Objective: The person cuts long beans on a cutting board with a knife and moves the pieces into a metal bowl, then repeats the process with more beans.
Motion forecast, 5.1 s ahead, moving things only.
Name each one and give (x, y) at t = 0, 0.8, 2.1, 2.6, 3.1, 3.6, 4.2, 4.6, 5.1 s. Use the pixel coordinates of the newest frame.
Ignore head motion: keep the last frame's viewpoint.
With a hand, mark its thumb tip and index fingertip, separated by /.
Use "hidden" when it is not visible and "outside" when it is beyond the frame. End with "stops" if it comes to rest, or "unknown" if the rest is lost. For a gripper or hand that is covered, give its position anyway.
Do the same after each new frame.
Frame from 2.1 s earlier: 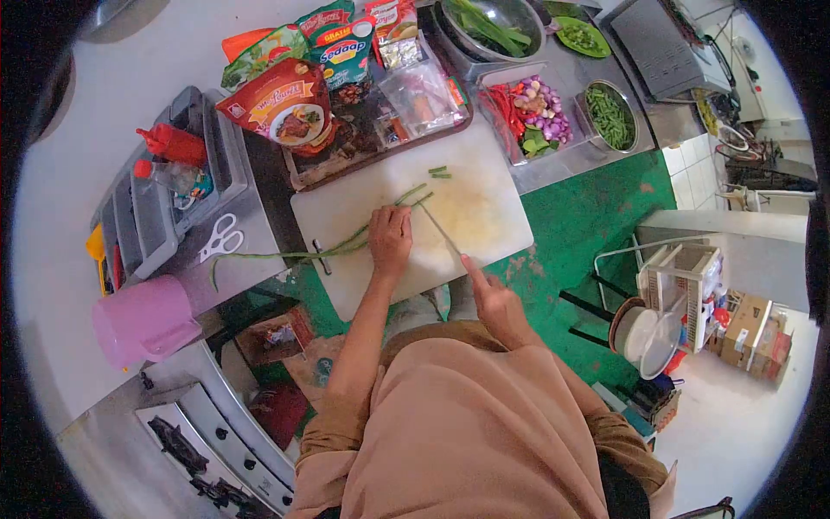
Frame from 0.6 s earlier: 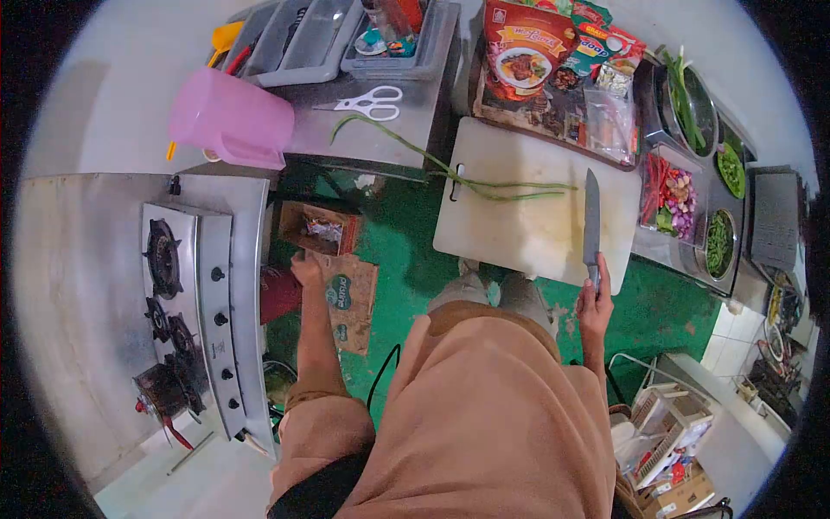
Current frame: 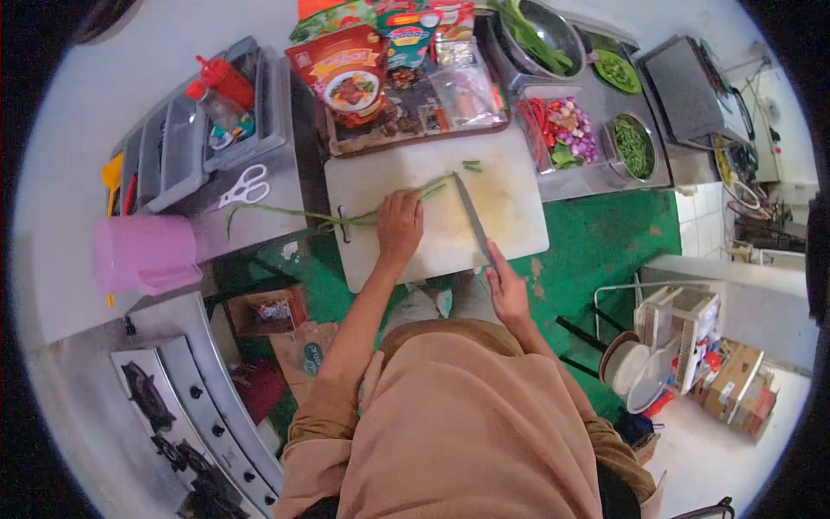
kitchen knife: (477, 226) (485, 215) (467, 212) (453, 215) (460, 211) (468, 212) (458, 211) (463, 206) (453, 214)
bunch of long beans: (348, 221) (366, 215) (352, 219) (352, 220) (350, 216) (356, 210) (354, 211) (359, 208) (352, 213)
left hand: (419, 208)/(417, 196) (440, 188)/(437, 178) (420, 202)/(414, 189) (418, 200)/(415, 193) (425, 197)/(423, 189) (429, 194)/(422, 180) (423, 195)/(422, 188) (429, 190)/(426, 183) (417, 198)/(414, 191)
right hand: (491, 270)/(493, 242) (495, 259)/(496, 229) (483, 251)/(483, 218) (472, 259)/(463, 221) (479, 254)/(475, 222) (481, 256)/(481, 224) (477, 253)/(470, 221) (482, 250)/(480, 221) (474, 256)/(468, 226)

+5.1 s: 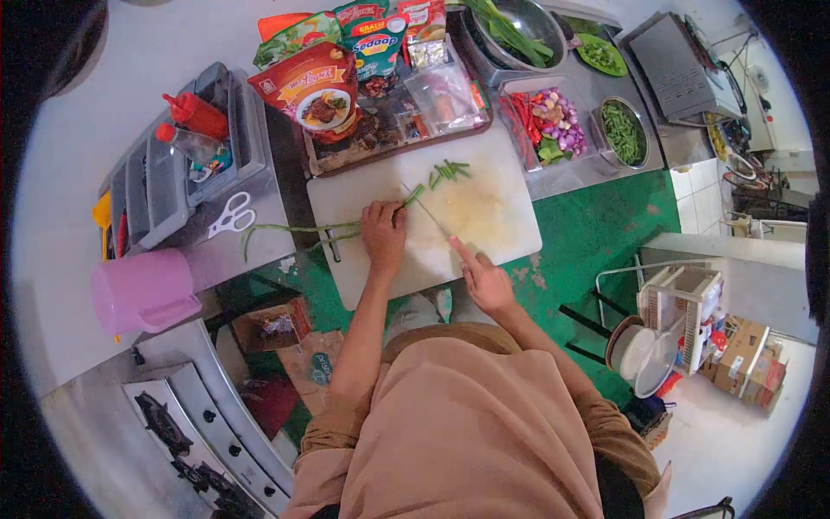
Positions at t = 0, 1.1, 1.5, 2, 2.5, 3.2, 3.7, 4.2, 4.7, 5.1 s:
bunch of long beans: (338, 232) (340, 229) (338, 235) (337, 235) (340, 236) (347, 244) (354, 233) (350, 243) (351, 242) (361, 235)

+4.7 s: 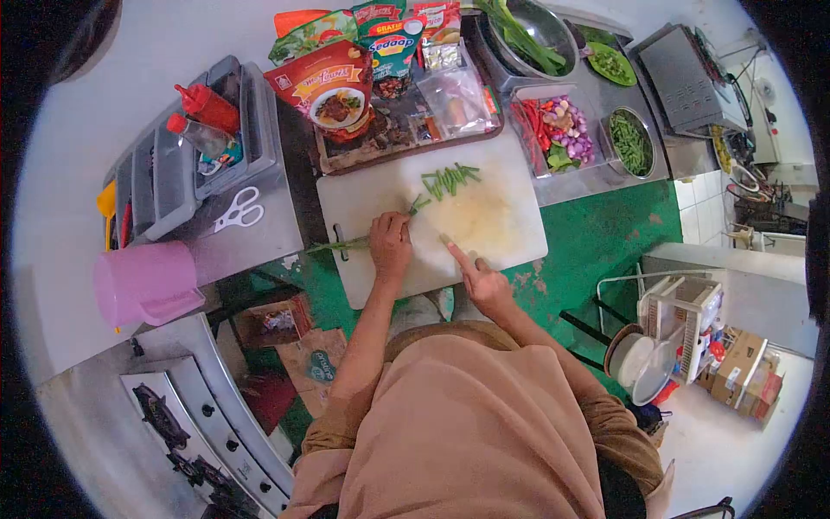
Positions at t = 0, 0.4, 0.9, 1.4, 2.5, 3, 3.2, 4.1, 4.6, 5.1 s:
bunch of long beans: (359, 241) (370, 235) (365, 240) (369, 240) (366, 239) (370, 230) (371, 227) (368, 228) (372, 221) (373, 220)
left hand: (404, 224)/(406, 218) (417, 210)/(414, 203) (411, 220)/(410, 216) (412, 219)/(410, 214) (408, 219)/(404, 217) (415, 209)/(408, 200) (411, 215)/(402, 202) (405, 214)/(402, 207) (399, 223)/(390, 207) (393, 210)/(393, 203)
right hand: (465, 273)/(454, 245) (472, 268)/(466, 238) (471, 270)/(462, 241) (470, 267)/(462, 240) (465, 268)/(451, 238) (470, 260)/(464, 231) (468, 262)/(461, 234) (462, 264)/(456, 233) (455, 271)/(447, 240) (461, 266)/(455, 236)

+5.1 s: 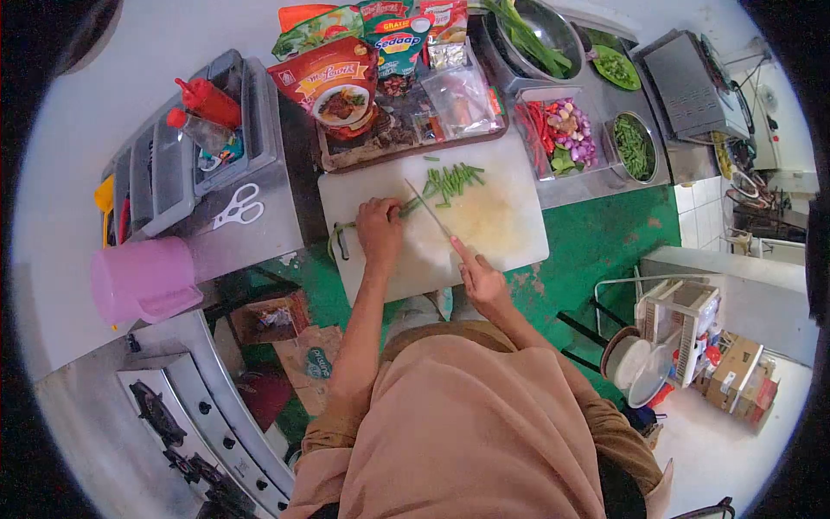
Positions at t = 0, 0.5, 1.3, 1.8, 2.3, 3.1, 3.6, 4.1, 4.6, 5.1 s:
kitchen knife: (441, 226) (443, 229) (446, 224) (438, 230) (428, 238) (432, 240) (426, 238) (434, 236) (422, 239) (429, 238)
bunch of long beans: (375, 219) (376, 219) (377, 221) (389, 219) (393, 219) (392, 222) (394, 220) (394, 218) (388, 223) (385, 224)
left hand: (395, 210)/(395, 203) (401, 221)/(401, 211) (408, 214)/(404, 207) (393, 226)/(390, 214) (393, 226)/(391, 217) (398, 231)/(389, 215) (394, 225)/(391, 219) (399, 228)/(390, 211) (391, 227)/(388, 219) (392, 234)/(382, 221)
right hand: (463, 267)/(458, 237) (463, 268)/(457, 239) (464, 264)/(460, 234) (458, 268)/(451, 238) (452, 275)/(441, 245) (454, 278)/(446, 249) (451, 276)/(440, 246) (455, 274)/(448, 243) (451, 281)/(435, 248) (453, 277)/(444, 249)

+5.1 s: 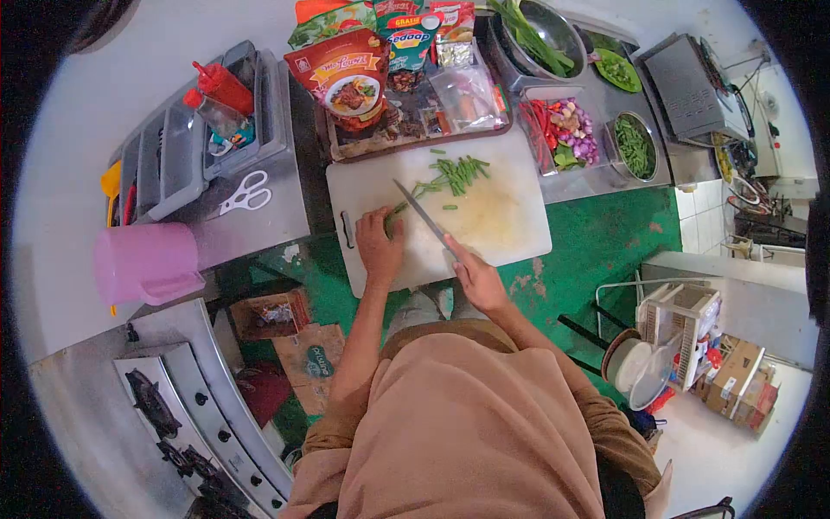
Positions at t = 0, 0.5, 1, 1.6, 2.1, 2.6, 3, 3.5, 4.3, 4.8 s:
kitchen knife: (434, 227) (420, 237) (417, 235) (467, 217) (472, 216) (457, 235) (450, 248) (465, 240) (488, 225) (476, 222)
bunch of long beans: (392, 213) (387, 216) (384, 217) (401, 205) (410, 200) (410, 216) (409, 216) (406, 211) (394, 223) (394, 223)
left hand: (398, 223)/(388, 209) (386, 223)/(382, 217) (388, 221)/(383, 217) (419, 204)/(414, 200) (425, 201)/(422, 188) (417, 221)/(415, 215) (415, 223)/(413, 219) (415, 222)/(413, 215) (310, 283)/(305, 281) (245, 333)/(242, 332)
right hand: (458, 266)/(449, 238) (444, 277)/(434, 246) (443, 272)/(430, 240) (479, 254)/(479, 227) (487, 255)/(487, 228) (479, 278)/(476, 250) (474, 291)/(465, 261) (483, 279)/(483, 250) (505, 268)/(504, 241) (500, 258)/(498, 230)

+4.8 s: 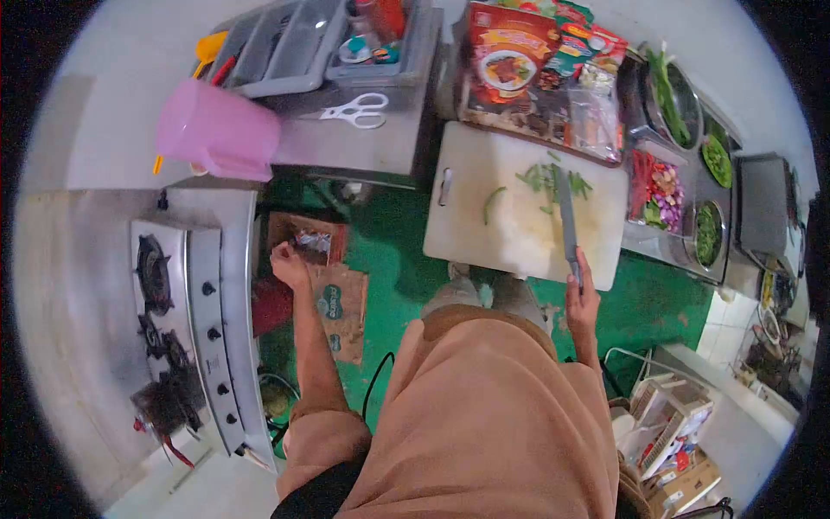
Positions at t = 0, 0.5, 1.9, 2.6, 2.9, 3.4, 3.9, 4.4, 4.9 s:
kitchen knife: (569, 234) (589, 245) (538, 222) (519, 227) (522, 228) (513, 234) (545, 219) (512, 230) (490, 193)
left hand: (290, 243)/(286, 241) (544, 199)/(543, 187) (502, 199)/(497, 192) (493, 211)/(489, 204) (491, 212)/(484, 204) (487, 208)/(483, 205) (396, 222)/(391, 223) (281, 268)/(274, 273) (371, 255)/(361, 246)
right hand: (576, 275)/(585, 250) (584, 287)/(598, 265) (541, 264)/(547, 238) (529, 272)/(530, 241) (535, 269)/(537, 241) (523, 277)/(524, 245) (548, 259)/(551, 234) (528, 271)/(534, 241) (498, 237)/(504, 210)

